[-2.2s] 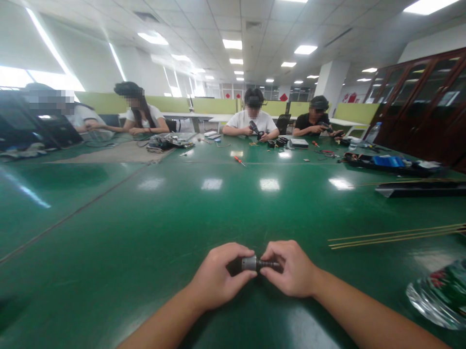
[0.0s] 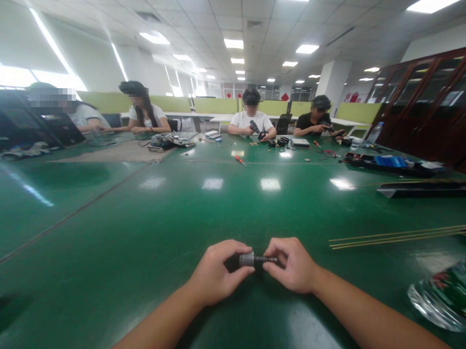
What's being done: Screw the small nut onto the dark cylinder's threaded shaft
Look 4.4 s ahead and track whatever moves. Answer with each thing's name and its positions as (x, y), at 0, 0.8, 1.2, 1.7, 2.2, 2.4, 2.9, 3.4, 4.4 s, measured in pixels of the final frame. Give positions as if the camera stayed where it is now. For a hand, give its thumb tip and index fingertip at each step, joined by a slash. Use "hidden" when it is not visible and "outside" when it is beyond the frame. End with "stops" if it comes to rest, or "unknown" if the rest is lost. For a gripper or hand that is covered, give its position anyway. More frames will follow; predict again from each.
dark metal cylinder with threaded shaft: (253, 260) (252, 257) (251, 255) (251, 254) (250, 253) stops
left hand: (251, 268)/(251, 254) (249, 265)/(249, 251) (248, 264)/(249, 250) (247, 262)/(248, 248) (247, 262)/(248, 248) stops
right hand: (267, 267)/(270, 265) (269, 264)/(271, 262) (269, 263)/(271, 261) (268, 260)/(272, 260) stops

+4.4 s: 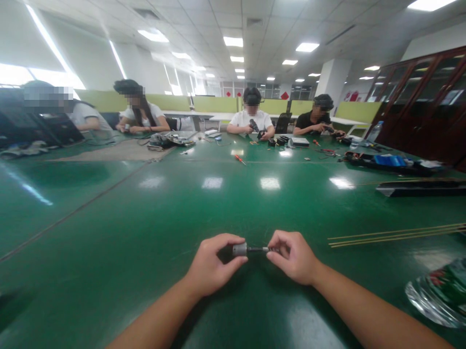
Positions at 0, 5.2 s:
right hand: (269, 256)/(273, 255) (256, 289)/(254, 280)

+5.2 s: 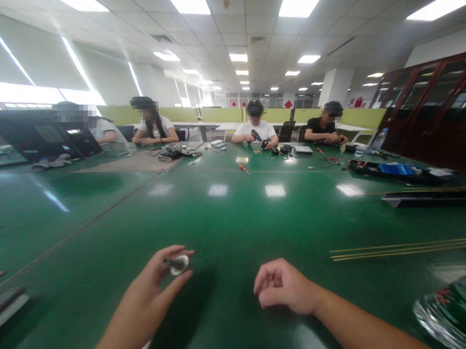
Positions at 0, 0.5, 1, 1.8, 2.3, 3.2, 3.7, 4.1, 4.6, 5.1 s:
dark metal cylinder with threaded shaft: hidden (254, 255) (259, 262) (261, 262) (260, 262) (259, 261) stops
right hand: (259, 302)/(257, 292) (273, 272)/(267, 249) (268, 274)/(263, 261) (264, 270)/(264, 269) (264, 270)/(266, 270) (265, 269)/(268, 269) stops

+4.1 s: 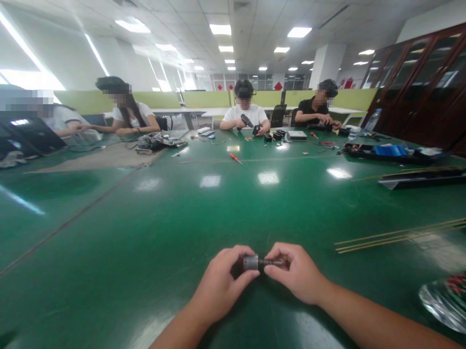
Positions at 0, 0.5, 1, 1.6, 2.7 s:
right hand: (266, 270)/(270, 269) (266, 270)/(269, 268) (267, 268)/(270, 268) (268, 266)/(272, 266) (273, 260)/(277, 261)

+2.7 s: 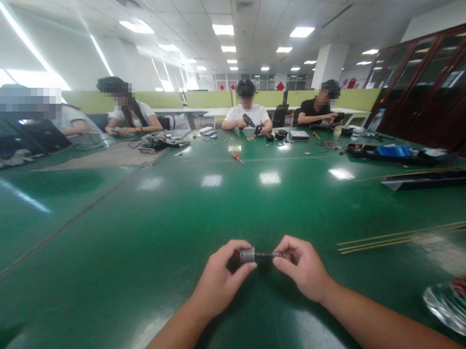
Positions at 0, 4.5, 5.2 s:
dark metal cylinder with threaded shaft: (256, 255) hidden (253, 271)
right hand: (274, 259)/(278, 261) (263, 285)/(258, 266) (267, 284)/(261, 261)

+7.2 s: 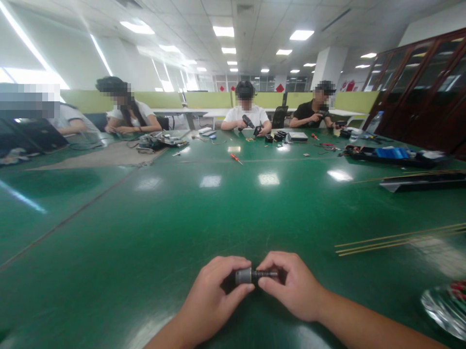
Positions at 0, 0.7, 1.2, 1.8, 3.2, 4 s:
right hand: (261, 283)/(262, 283) (259, 284)/(262, 283) (260, 282)/(264, 283) (260, 279)/(264, 279) (262, 275)/(265, 275) (263, 273)/(266, 274)

